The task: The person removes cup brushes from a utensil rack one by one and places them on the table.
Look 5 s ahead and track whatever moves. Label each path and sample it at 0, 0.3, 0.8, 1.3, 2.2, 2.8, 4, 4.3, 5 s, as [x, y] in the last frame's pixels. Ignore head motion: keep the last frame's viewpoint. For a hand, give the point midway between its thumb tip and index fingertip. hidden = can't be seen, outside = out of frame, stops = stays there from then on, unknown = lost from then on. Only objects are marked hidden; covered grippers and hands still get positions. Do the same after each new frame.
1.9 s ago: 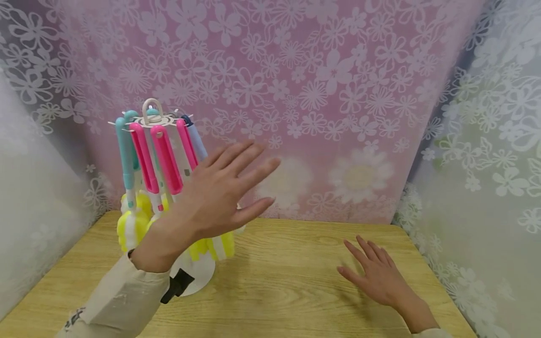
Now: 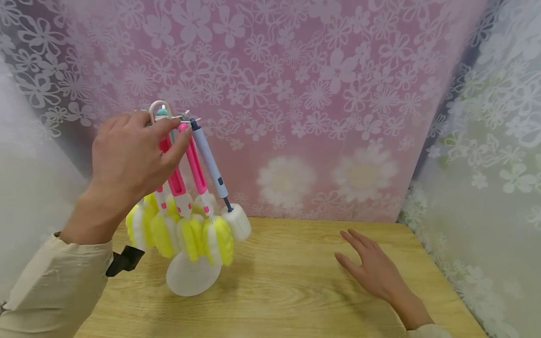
pink-handled yellow sponge brush: [205, 197] [205, 197] [205, 197] [205, 197] [203, 196] [215, 200] [257, 236] [255, 245] [252, 260]
right hand: [343, 242] [317, 224] [256, 201] [209, 190] [202, 183] [218, 191] [264, 218] [262, 225] [257, 240]

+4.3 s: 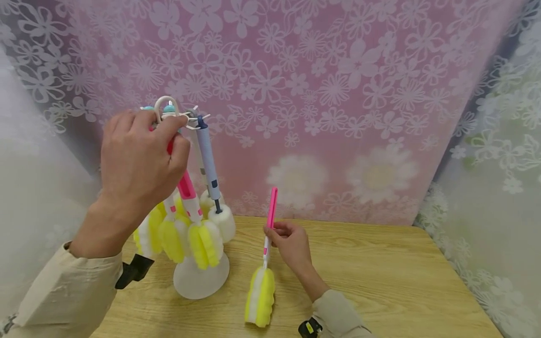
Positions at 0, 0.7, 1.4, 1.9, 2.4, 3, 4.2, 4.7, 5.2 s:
pink-handled yellow sponge brush: [266, 252] [262, 267] [263, 272] [254, 275] stops
blue-handled white sponge brush: [212, 181] [212, 181] [212, 181] [212, 181] [212, 181] [210, 182] [235, 173] [288, 177] [292, 231]
right hand: [273, 228] [267, 243] [269, 252] [273, 244] [246, 197] [218, 183] [241, 173] [293, 174] [298, 218]

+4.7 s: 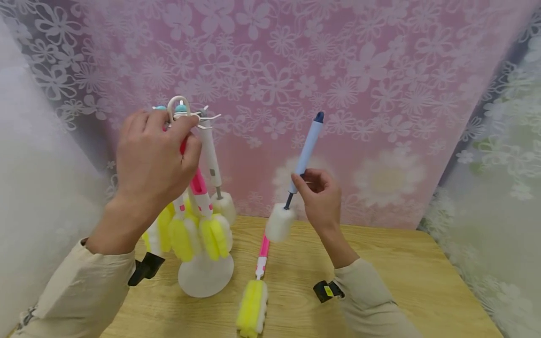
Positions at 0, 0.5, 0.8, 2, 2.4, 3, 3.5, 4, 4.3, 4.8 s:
blue-handled white sponge brush: [297, 178] [299, 231] [294, 257] [281, 277] [283, 277] stops
left hand: [199, 125] [199, 125] [199, 125] [199, 125] [199, 126] [197, 128] [210, 126] [202, 126] [192, 129] [193, 125]
right hand: [301, 176] [304, 219] [299, 241] [284, 262] [287, 262] [298, 255] [301, 251] [295, 240] [287, 226] [262, 202]

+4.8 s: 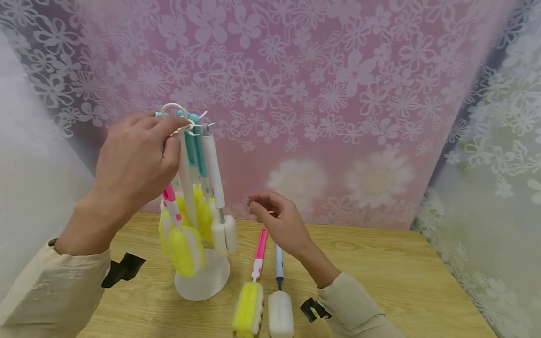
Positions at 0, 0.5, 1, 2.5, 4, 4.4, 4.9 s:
white-handled white sponge brush: [218, 193] [215, 193] [216, 195] [309, 266] [306, 278] stops
left hand: [186, 129] [184, 129] [195, 134] [189, 136] [185, 144] [187, 141] [179, 140]
right hand: [255, 203] [222, 190] [219, 190] [310, 248] [309, 265] [315, 256] [285, 229]

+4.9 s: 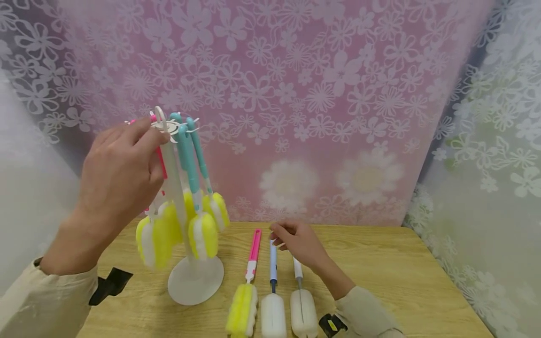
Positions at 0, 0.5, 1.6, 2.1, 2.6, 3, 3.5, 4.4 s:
teal-handled yellow sponge brush: [196, 194] [196, 194] [199, 189] [278, 179] [332, 222] [332, 265] [325, 277] [320, 278]
left hand: [165, 143] [171, 141] [177, 139] [178, 137] stops
right hand: [276, 229] [220, 194] [207, 182] [285, 171] [336, 205] [335, 244] [326, 258] [324, 258]

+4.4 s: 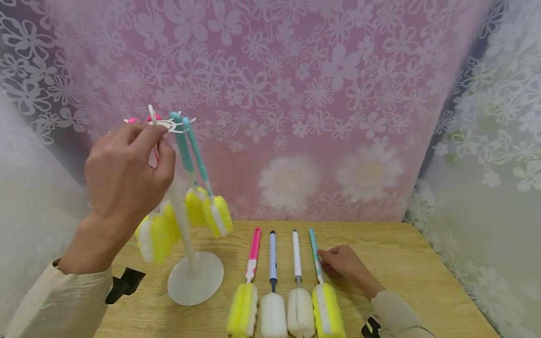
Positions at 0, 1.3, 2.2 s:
teal-handled yellow sponge brush: [320, 276] [314, 252] [314, 252]
teal-handled yellow sponge brush: [206, 182] [206, 182] [195, 191]
right hand: [324, 255] [232, 190] [199, 183]

